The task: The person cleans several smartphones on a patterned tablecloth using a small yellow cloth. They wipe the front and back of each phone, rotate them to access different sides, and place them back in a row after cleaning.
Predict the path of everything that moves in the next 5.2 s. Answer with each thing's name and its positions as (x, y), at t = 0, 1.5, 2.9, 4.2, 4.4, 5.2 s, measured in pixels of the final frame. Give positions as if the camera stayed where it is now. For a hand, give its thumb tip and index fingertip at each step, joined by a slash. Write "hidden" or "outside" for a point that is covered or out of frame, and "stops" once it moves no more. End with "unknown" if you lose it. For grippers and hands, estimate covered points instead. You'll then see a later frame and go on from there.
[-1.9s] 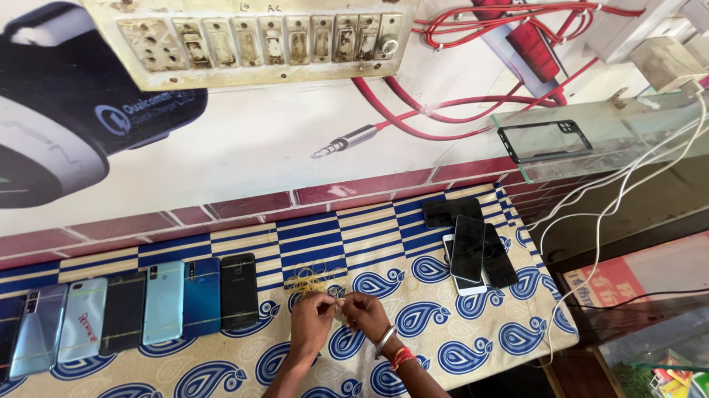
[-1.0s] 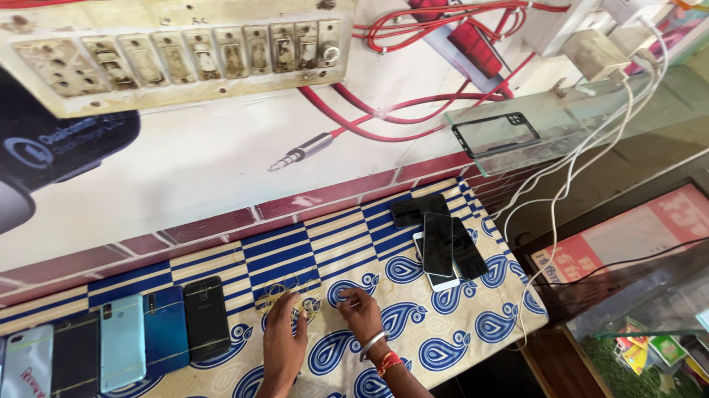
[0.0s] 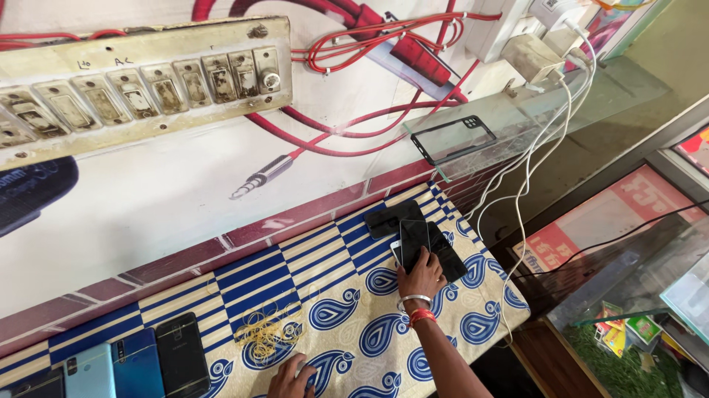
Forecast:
smartphone with pale blue back and black screen: (415, 245) (321, 306) (283, 339) (292, 317) (293, 315) (290, 351)
left hand: (322, 383)/(324, 359) (335, 336)/(326, 321) (365, 320)/(354, 278) (361, 322)/(346, 265) (380, 338)/(366, 283) (297, 268)/(264, 244)
right hand: (396, 264)/(425, 240) (336, 303)/(327, 297) (319, 316)/(283, 347) (336, 303)/(295, 303) (327, 303)/(289, 304) (306, 301)/(264, 330)

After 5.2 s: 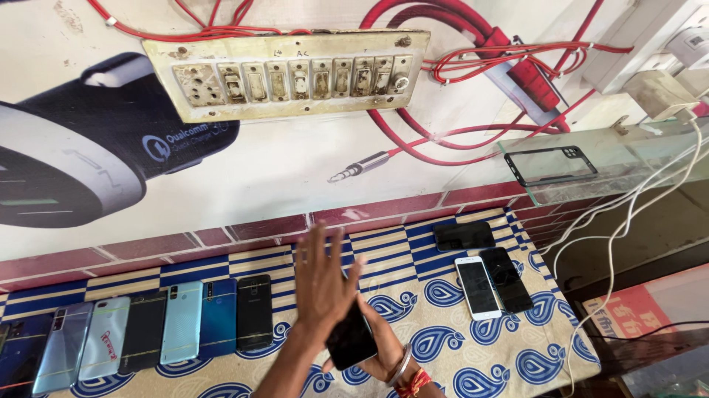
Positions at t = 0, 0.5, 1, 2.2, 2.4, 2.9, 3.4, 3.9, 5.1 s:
smartphone with pale blue back and black screen: (345, 326) (337, 334) (340, 311) (350, 315) (349, 316) (344, 332) (336, 325) (337, 321) (340, 335)
left hand: (361, 258)/(335, 231) (327, 232)/(325, 259) (417, 323)/(410, 300) (354, 271)/(316, 242) (354, 266)/(323, 236) (382, 279)/(365, 234) (412, 323)/(406, 278) (424, 346)/(420, 299) (333, 245)/(329, 266)
right hand: (362, 291)/(319, 308) (356, 306)/(314, 329) (371, 302)/(331, 304) (369, 293)/(332, 300) (367, 297)/(331, 305) (359, 302)/(323, 321) (372, 315)/(329, 317) (372, 312)/(332, 317) (355, 303)/(315, 327)

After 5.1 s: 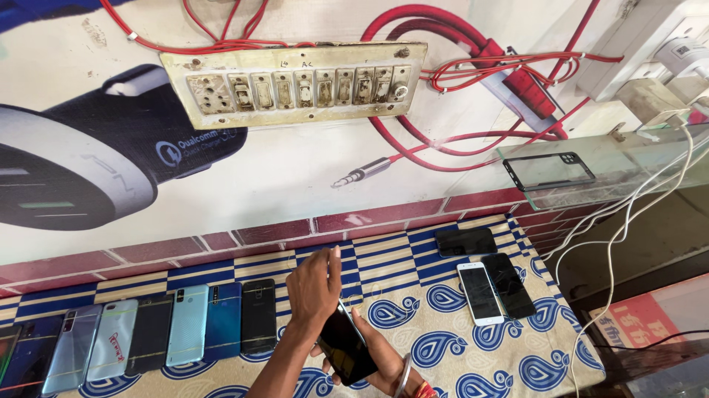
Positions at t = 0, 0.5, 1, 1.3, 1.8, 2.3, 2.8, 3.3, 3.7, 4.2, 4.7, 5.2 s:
smartphone with pale blue back and black screen: (342, 339) (341, 339) (341, 336) (345, 333) (356, 324) (351, 312) (351, 312) (345, 315) (337, 336) (340, 349) (342, 337) (358, 322)
left hand: (336, 250)/(332, 270) (306, 250)/(318, 263) (292, 266)/(310, 273) (316, 274)/(307, 263) (366, 298)/(340, 266) (400, 337)/(384, 286) (426, 354)/(421, 302) (418, 321)/(414, 283) (388, 282)/(381, 260) (344, 245)/(339, 238) (329, 251)/(320, 250) (373, 292)/(335, 262)
right hand: (357, 308)/(318, 331) (355, 311)/(321, 327) (356, 312)/(323, 328) (358, 311)/(325, 321) (368, 306)/(341, 308) (393, 299)/(346, 294) (388, 305)/(343, 305) (375, 307)/(336, 316) (351, 318)/(329, 325) (352, 314)/(314, 335) (359, 309)/(322, 316) (372, 305)/(345, 301)

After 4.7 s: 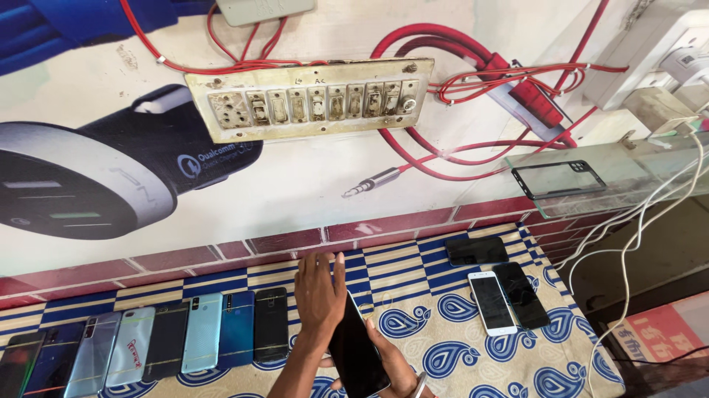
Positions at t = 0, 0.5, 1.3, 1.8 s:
smartphone with pale blue back and black screen: (353, 346) (369, 331) (372, 316) (381, 316)
left hand: (340, 259)/(331, 259) (383, 301)/(346, 271) (445, 377)/(449, 338) (431, 376)/(437, 356)
right hand: (370, 318)/(333, 325) (383, 314)/(356, 310) (403, 301)/(356, 293) (409, 295)/(361, 291)

